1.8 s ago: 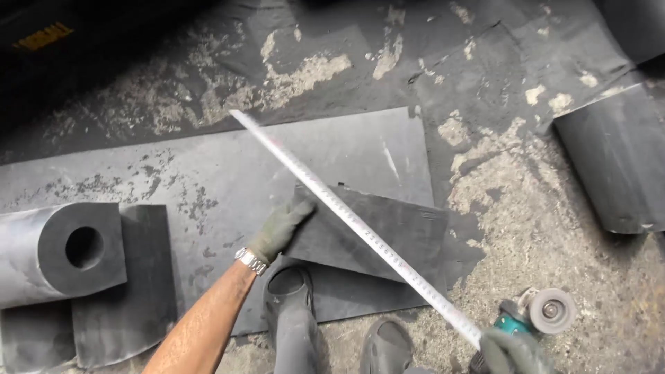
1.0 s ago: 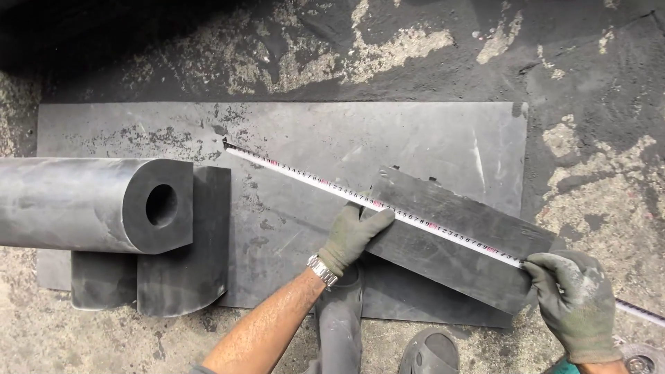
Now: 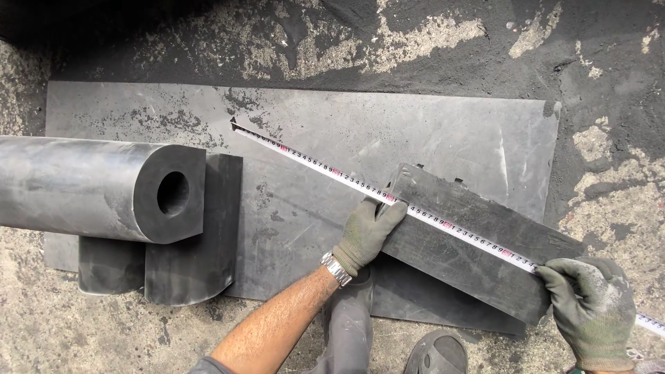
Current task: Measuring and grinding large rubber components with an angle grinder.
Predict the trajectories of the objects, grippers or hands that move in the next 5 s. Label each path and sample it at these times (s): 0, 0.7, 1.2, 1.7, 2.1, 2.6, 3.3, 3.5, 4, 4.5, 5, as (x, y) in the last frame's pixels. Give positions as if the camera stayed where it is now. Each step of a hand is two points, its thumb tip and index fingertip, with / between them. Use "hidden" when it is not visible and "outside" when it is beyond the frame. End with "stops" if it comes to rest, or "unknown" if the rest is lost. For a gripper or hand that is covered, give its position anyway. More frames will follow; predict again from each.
dark D-shaped rubber block: (478, 243) (477, 244) (477, 245) (460, 239) (450, 237) (448, 238) (461, 242) (479, 248) (488, 246) (480, 246) (480, 247)
left hand: (403, 208)/(390, 210) (401, 208)/(390, 211) (399, 207)/(392, 206) (387, 205)/(378, 206) (387, 204)/(378, 207) (387, 209)/(378, 205) (398, 207)/(384, 194) (400, 205)/(389, 202) (403, 207)/(391, 207) (400, 209)/(389, 211) (399, 209)/(390, 212)
right hand: (540, 270)/(552, 270) (539, 271)/(551, 272) (535, 271)/(549, 270) (583, 291)/(600, 274) (591, 286)/(603, 283) (595, 291)/(603, 290) (585, 290)/(592, 278) (573, 292)/(576, 281) (568, 296)/(569, 288) stops

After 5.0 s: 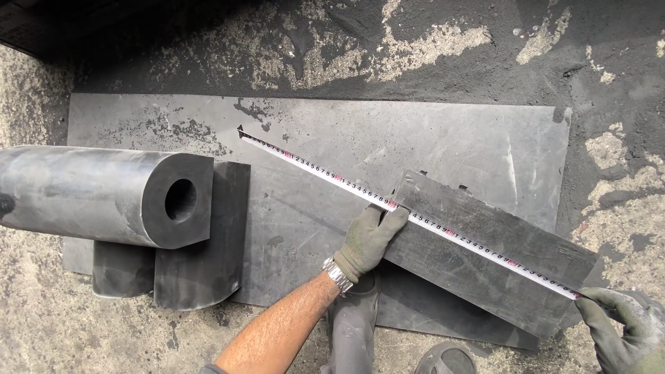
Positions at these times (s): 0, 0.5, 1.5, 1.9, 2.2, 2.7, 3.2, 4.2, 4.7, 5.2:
dark D-shaped rubber block: (486, 252) (486, 252) (458, 245) (452, 243) (448, 242) (445, 238) (474, 218) (456, 252) stops
white measuring tape blade: (483, 250) (483, 248) (466, 245) (471, 243) (472, 243) (469, 241) (501, 211) (473, 243) (468, 244) (462, 236)
left hand: (403, 212)/(396, 215) (404, 213)/(394, 215) (390, 211)/(383, 207) (386, 211)/(378, 203) (385, 217)/(379, 201) (384, 206)/(375, 200) (395, 207)/(396, 188) (390, 219)/(373, 216) (386, 214)/(369, 220) (383, 209)/(368, 223)
right hand: (582, 301)/(588, 300) (582, 301)/(587, 296) (580, 295)/(578, 287) (599, 296)/(600, 291) (600, 297)/(600, 292) (595, 294)/(595, 289) (605, 303)/(599, 289) (583, 302)/(588, 289) (575, 289)/(576, 280) (570, 285)/(569, 279)

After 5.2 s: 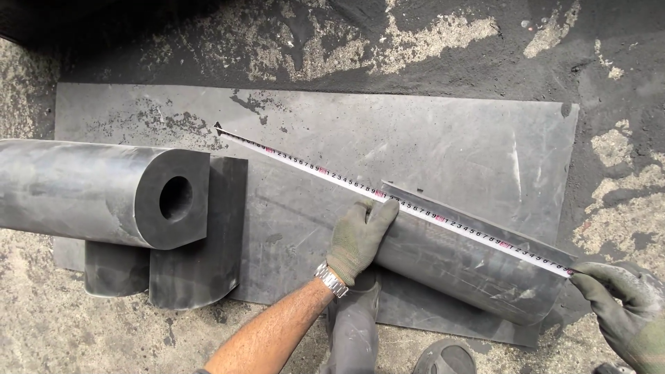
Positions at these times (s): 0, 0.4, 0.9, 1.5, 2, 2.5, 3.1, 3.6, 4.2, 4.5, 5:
dark D-shaped rubber block: (470, 255) (469, 255) (467, 255) (456, 249) (447, 244) (446, 244) (448, 251) (443, 242) (456, 230) (463, 226) (464, 234)
white measuring tape blade: (473, 233) (473, 233) (470, 233) (459, 232) (464, 228) (476, 214) (546, 185) (526, 204) (556, 211) (453, 250) (460, 257)
left hand: (395, 205)/(377, 218) (394, 205)/(377, 217) (392, 204)/(377, 215) (383, 204)/(366, 217) (382, 200)/(366, 221) (382, 206)/(368, 209) (371, 208)/(379, 211) (375, 246)/(389, 207) (390, 216)/(396, 191) (390, 236)/(376, 188) (393, 224)/(371, 194)
right hand: (580, 283)/(578, 277) (579, 283)/(578, 279) (578, 283)/(578, 278) (575, 275)/(576, 266) (584, 273)/(585, 264) (586, 281)/(582, 276) (554, 289)/(543, 312) (531, 322)/(524, 329) (545, 327)/(533, 324) (563, 331)/(563, 317) (559, 319)/(559, 306)

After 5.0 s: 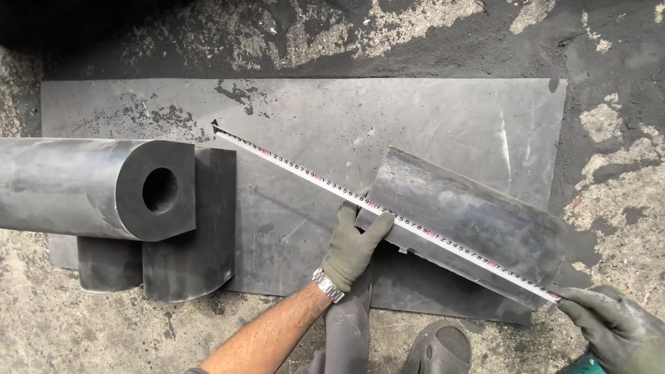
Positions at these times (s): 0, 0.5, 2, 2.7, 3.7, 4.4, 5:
dark D-shaped rubber block: (463, 226) (461, 224) (460, 219) (441, 212) (452, 211) (471, 219) (471, 219)
white measuring tape blade: (460, 249) (454, 245) (452, 242) (442, 238) (634, 237) (597, 225) (597, 225)
teal angle grinder: (584, 366) (584, 366) (584, 366) (584, 366) (584, 366) outside outside
left hand: (390, 219)/(368, 189) (381, 218)/(365, 187) (379, 214)/(364, 185) (362, 212)/(346, 189) (378, 222)/(363, 184) (360, 222)/(346, 202) outside
right hand: (561, 306)/(561, 293) (562, 297)/(563, 283) (559, 294)/(561, 281) (556, 284)/(555, 278) (568, 353)/(560, 346) (592, 354)/(613, 369) outside

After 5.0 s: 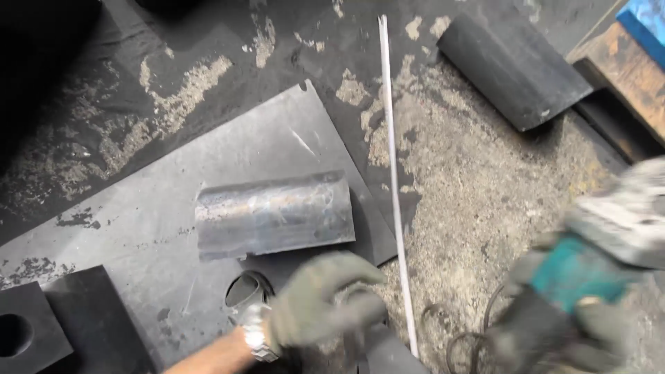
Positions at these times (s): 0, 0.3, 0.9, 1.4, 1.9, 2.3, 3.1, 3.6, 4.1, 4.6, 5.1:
dark D-shaped rubber block: (274, 216) (274, 216) (274, 216) (300, 211) (347, 185) (346, 185) (349, 186) (347, 186) (342, 191) stops
teal angle grinder: (577, 278) (437, 244) (408, 249) (433, 285) (379, 310) (335, 318) (349, 309) (358, 309) (383, 289) (365, 297) (402, 274)
left hand: (376, 304)/(379, 279) (410, 338)/(401, 305) (371, 336)/(365, 286) (221, 194)/(231, 202) (262, 207)/(278, 207) (275, 217)/(276, 230) (277, 219)/(285, 228) (275, 219)/(282, 229) (272, 221)/(280, 229) (270, 218)/(269, 234) (272, 219)/(270, 235)
right hand: (562, 297)/(557, 238) (440, 270)/(417, 221) (410, 253)/(418, 231) (421, 301)/(436, 264) (368, 325)/(393, 281) (321, 346)/(350, 283) (337, 333)/(361, 285) (347, 330)/(374, 286) (371, 305)/(394, 274) (352, 316)/(371, 278) (383, 289)/(399, 265)

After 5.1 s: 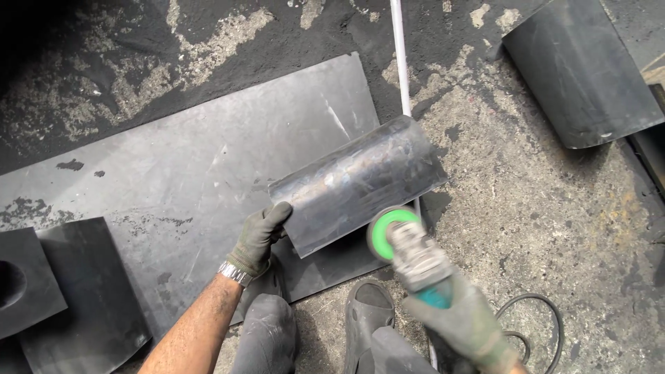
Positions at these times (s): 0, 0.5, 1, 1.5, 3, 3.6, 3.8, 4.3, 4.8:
dark D-shaped rubber block: (357, 185) (354, 186) (355, 185) (353, 185) (344, 211) (364, 208) (367, 212) (371, 214) (375, 212)
teal angle grinder: (432, 290) (453, 278) (468, 268) (481, 257) (467, 305) (396, 294) (364, 293) (329, 281) (311, 274)
left hand: (287, 207)/(280, 223) (285, 205)/(280, 224) (285, 205)/(280, 224) (283, 205)/(279, 225) (274, 219)/(289, 225) (301, 261)/(299, 231) (319, 272)/(299, 235) (318, 268)/(300, 240) (318, 270)/(313, 251)
right hand: (405, 300)/(419, 275) (425, 286)/(441, 262) (439, 275)/(456, 262) (452, 265)/(467, 254) (439, 314)/(463, 285) (374, 313)/(394, 264) (339, 311)/(364, 265) (309, 303)/(334, 253) (294, 295)/(312, 262)

